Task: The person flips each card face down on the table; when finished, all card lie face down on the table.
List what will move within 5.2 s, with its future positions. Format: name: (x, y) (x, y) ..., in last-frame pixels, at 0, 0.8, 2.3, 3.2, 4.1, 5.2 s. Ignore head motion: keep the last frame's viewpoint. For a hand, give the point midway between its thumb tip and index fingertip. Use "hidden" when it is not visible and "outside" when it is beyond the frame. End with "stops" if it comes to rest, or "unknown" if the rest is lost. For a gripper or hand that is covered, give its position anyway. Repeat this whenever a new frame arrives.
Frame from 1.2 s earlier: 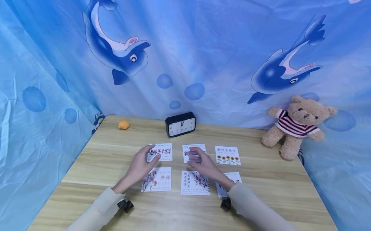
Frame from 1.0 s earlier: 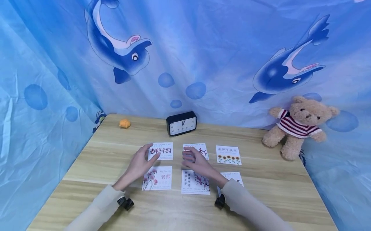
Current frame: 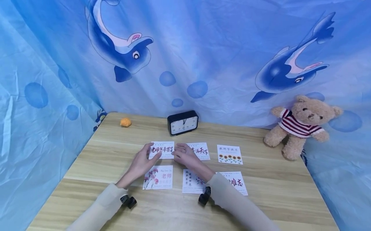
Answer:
right hand: (171, 148) (173, 142) (161, 148) (170, 150) (170, 149) (180, 143)

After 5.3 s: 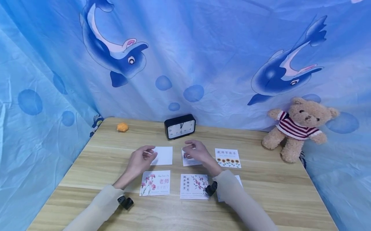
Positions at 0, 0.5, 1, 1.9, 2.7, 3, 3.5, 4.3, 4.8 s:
left hand: (151, 152) (170, 152) (178, 155) (183, 155) (183, 155) (183, 155) (185, 155) (190, 149) (182, 147)
right hand: (181, 147) (195, 147) (202, 149) (202, 150) (202, 150) (203, 149) (203, 148) (190, 150) (189, 153)

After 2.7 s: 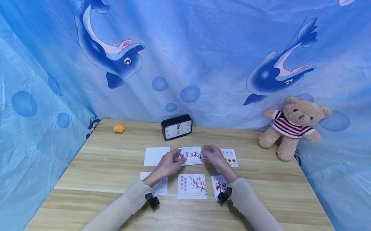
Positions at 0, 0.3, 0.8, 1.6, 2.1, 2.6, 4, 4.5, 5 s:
left hand: (180, 155) (180, 156) (182, 155) (187, 149) (179, 147) (175, 147) (176, 155) stops
right hand: (199, 150) (200, 149) (200, 148) (187, 150) (186, 153) (190, 152) (198, 155) stops

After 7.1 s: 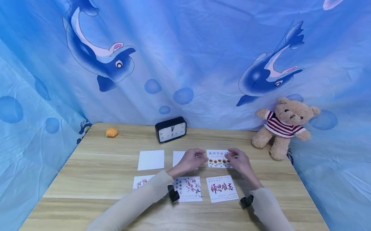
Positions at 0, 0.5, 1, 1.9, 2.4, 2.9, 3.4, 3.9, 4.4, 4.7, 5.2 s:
white card with sunflowers: (220, 158) (220, 159) (220, 159) (219, 159) (219, 156) (216, 154) (215, 152) (212, 153) (214, 153) (215, 155) (216, 158)
left hand: (204, 157) (207, 159) (208, 158) (210, 158) (212, 157) (213, 153) (214, 153) (209, 151) (206, 152) (203, 154) (202, 159)
right hand: (225, 154) (229, 156) (227, 156) (229, 155) (229, 149) (222, 148) (215, 153) (211, 154) (217, 154) (221, 157) (224, 161)

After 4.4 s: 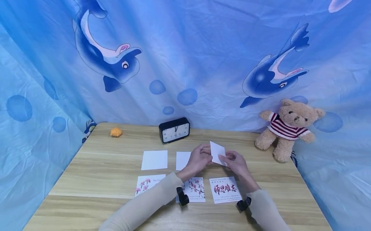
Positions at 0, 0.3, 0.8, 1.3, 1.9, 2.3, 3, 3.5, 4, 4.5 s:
white card with sunflowers: (218, 154) (218, 156) (219, 159) stops
left hand: (209, 152) (207, 154) (206, 160) (206, 167) (207, 167) (207, 163) (182, 173) (156, 176) (141, 181) (136, 181)
right hand: (220, 155) (224, 158) (227, 162) (227, 163) (228, 162) (222, 161) (193, 173) (175, 180) (164, 187) (160, 189)

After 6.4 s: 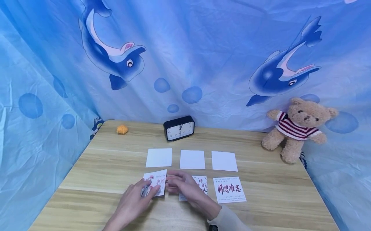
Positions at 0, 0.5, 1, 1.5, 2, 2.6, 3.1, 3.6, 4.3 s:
left hand: (151, 186) (152, 185) (156, 184) (150, 182) (140, 180) (137, 185) (139, 188) (138, 189) (139, 186)
right hand: (164, 178) (160, 180) (154, 185) (155, 181) (161, 179) (167, 179) (166, 181) (166, 181) (170, 181)

